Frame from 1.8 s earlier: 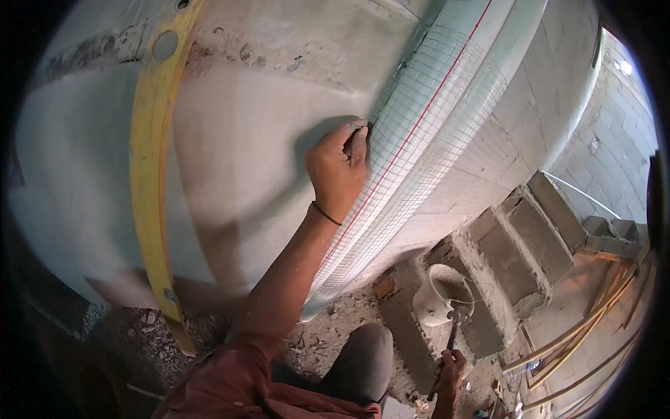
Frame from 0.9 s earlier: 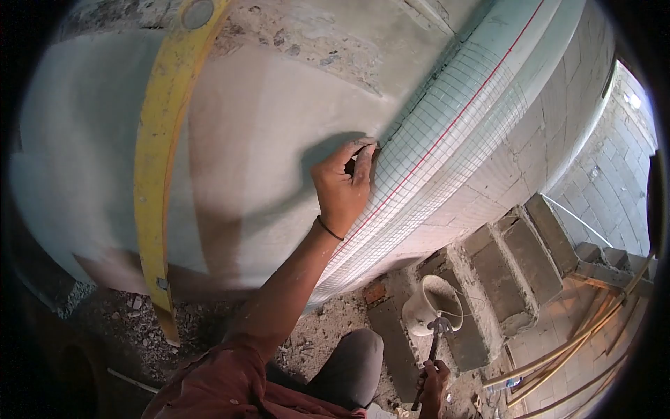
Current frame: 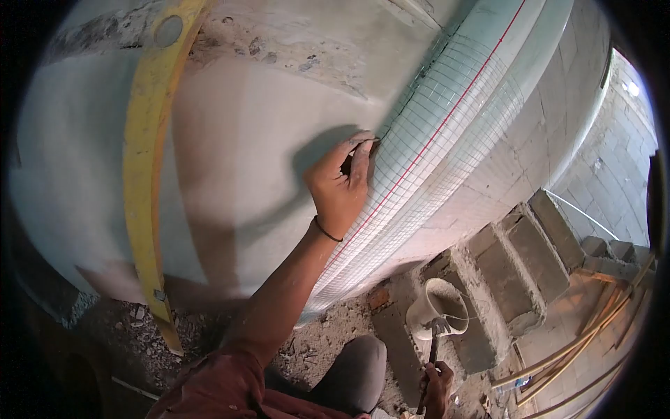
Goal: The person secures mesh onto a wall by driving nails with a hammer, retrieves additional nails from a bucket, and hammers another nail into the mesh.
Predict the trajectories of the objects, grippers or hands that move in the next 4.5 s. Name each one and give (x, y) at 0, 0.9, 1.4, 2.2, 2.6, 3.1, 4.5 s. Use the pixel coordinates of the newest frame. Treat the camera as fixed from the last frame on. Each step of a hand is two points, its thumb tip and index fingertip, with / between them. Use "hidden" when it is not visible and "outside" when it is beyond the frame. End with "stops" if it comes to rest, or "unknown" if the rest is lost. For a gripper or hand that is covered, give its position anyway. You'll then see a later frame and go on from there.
claw hammer: (433, 349) (438, 347) (502, 253) (421, 179) (421, 167) (459, 190) (413, 171)
left hand: (364, 145)/(366, 137) (379, 143)/(381, 136) (376, 145)/(377, 137) (376, 146)/(376, 143) (376, 145)/(376, 140) (407, 215)/(363, 166) (410, 212)/(365, 162)
right hand: (428, 365)/(427, 369) (432, 363)/(429, 368) (490, 298)/(491, 289) (431, 223)/(443, 203) (433, 216)/(444, 197) (453, 235)/(458, 209) (421, 214)/(428, 201)

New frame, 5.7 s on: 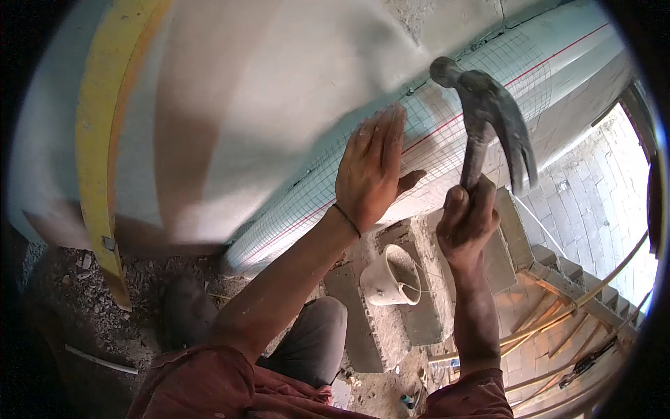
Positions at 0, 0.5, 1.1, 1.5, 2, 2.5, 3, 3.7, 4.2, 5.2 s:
claw hammer: (476, 152) (442, 136) (437, 140) (441, 146) (404, 306) (301, 358) (281, 338) (288, 353) stops
steel nail: hidden hidden hidden hidden hidden hidden hidden (249, 288) (294, 294) (295, 173)
left hand: (427, 174)/(400, 109) (422, 172)/(400, 110) (403, 154)/(401, 112) (422, 170)/(401, 113) (333, 232)/(297, 181) (323, 221)/(297, 176) (310, 209)/(284, 176) (294, 208)/(259, 172) (309, 212)/(296, 183) (325, 228)/(300, 179)
right hand: (452, 185)/(462, 174) (436, 174)/(443, 172) (428, 175)/(435, 172) (433, 181)/(440, 180) (398, 322)/(397, 329) (302, 365)/(311, 359) (291, 331)/(293, 325) (253, 298)/(249, 294) (296, 298)/(291, 284) (308, 174)/(303, 173)

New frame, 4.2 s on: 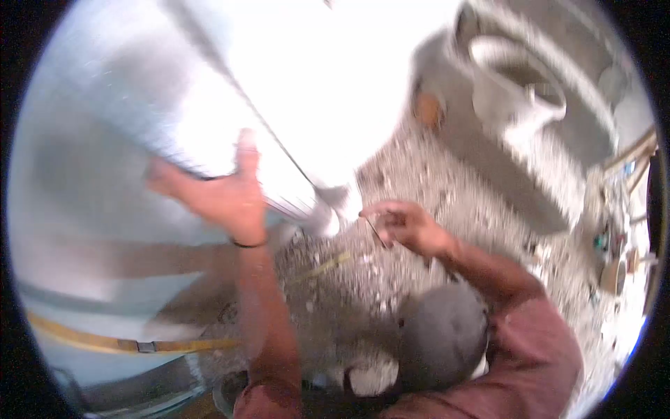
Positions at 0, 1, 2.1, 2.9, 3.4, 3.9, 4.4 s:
steel nail: (374, 230) (117, 135) (137, 128) (134, 123) (143, 134) (141, 140) (140, 132)
left hand: (244, 132)/(159, 145) (225, 150)/(150, 141) (237, 144)/(144, 138) (241, 142)/(143, 140) (231, 147)/(134, 163) (219, 143)/(140, 157) (224, 155)/(143, 151)
right hand: (378, 238)/(363, 218) (92, 166)/(79, 183) (121, 159)/(106, 175) (113, 150)/(101, 169) (137, 169)/(114, 195) (143, 191)/(127, 196) (125, 162)/(110, 180)

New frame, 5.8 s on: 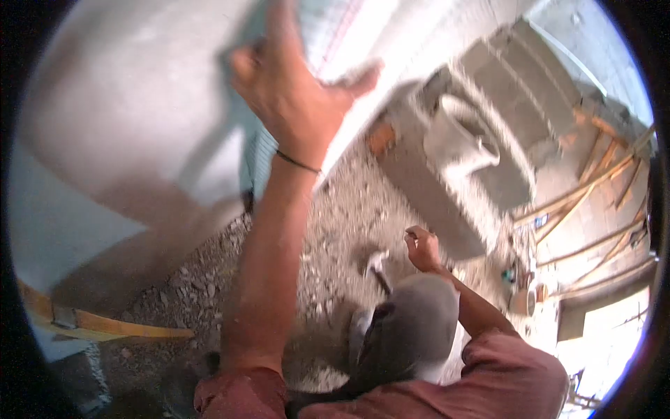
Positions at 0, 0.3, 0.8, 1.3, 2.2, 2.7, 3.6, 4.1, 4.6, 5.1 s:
claw hammer: (381, 278) (383, 279) (419, 213) outside (314, 10) (382, 19) (337, 12) (371, 39) (334, 35) (376, 42)
left hand: (370, 66)/outside (371, 77)/outside (367, 76)/outside (369, 72)/outside (378, 70)/outside (371, 82)/(264, 7) (367, 71)/(269, 26) (364, 72)/(267, 22) (363, 66)/(229, 28) (327, 57)/(234, 42)
right hand: (408, 236)/(408, 232) (385, 282)/(391, 274) (423, 233)/(426, 235) (440, 70)/(441, 48) (392, 52)/(407, 61) (421, 76)/(428, 84) (383, 63)/(398, 72) (384, 81)/(395, 93) (365, 70)/(377, 77) (375, 71)/(388, 75)

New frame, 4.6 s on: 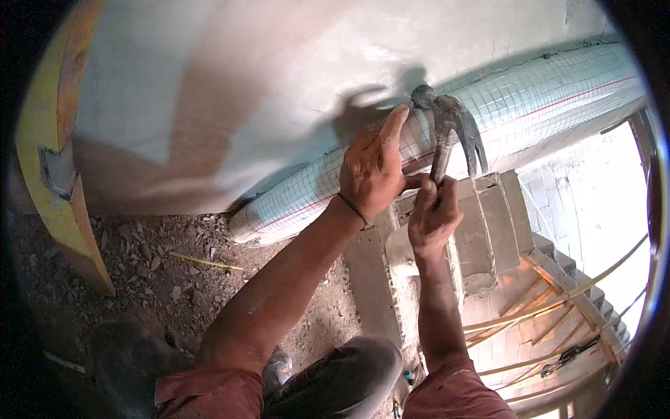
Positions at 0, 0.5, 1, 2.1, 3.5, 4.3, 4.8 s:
claw hammer: (442, 155) (456, 173) (492, 269) (313, 334) (304, 331) (298, 345) (298, 345)
left hand: (435, 176)/(400, 103) (418, 157)/(402, 116) (435, 179)/(416, 111) (331, 222)/(301, 177) (326, 209)/(315, 158) (327, 214)/(315, 164) (324, 209)/(313, 156)
right hand: (432, 178)/(431, 184) (440, 183)/(439, 187) (466, 272)/(461, 268) (306, 341)/(314, 342) (303, 334)/(307, 330) (259, 273)/(261, 272) (280, 272)/(282, 264)

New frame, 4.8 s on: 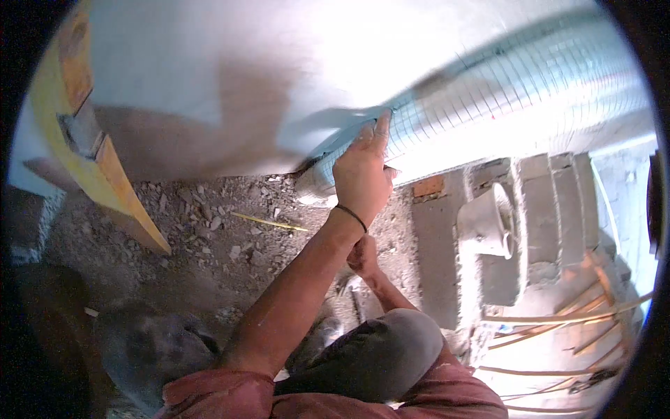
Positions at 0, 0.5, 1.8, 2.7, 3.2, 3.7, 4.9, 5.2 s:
claw hammer: (357, 304) (357, 304) (357, 304) (357, 304) (357, 304) (357, 304) (408, 284) (487, 205)
steel nail: hidden (398, 98) (382, 98) (379, 115) (379, 115) (385, 111) stops
left hand: (393, 170)/(380, 111) (388, 164)/(381, 112) (380, 154)/(378, 115) (385, 165)/(379, 120) (396, 171)/(383, 125) (424, 162)/(401, 126) (416, 162)/(388, 115) (414, 162)/(386, 114)
right hand: (344, 237)/(347, 228) (404, 92)/(404, 92) (391, 99)/(382, 99) (383, 135)/(378, 117) (379, 139)/(379, 117) (380, 145)/(380, 127) (401, 296)/(403, 295) (480, 226)/(487, 205)

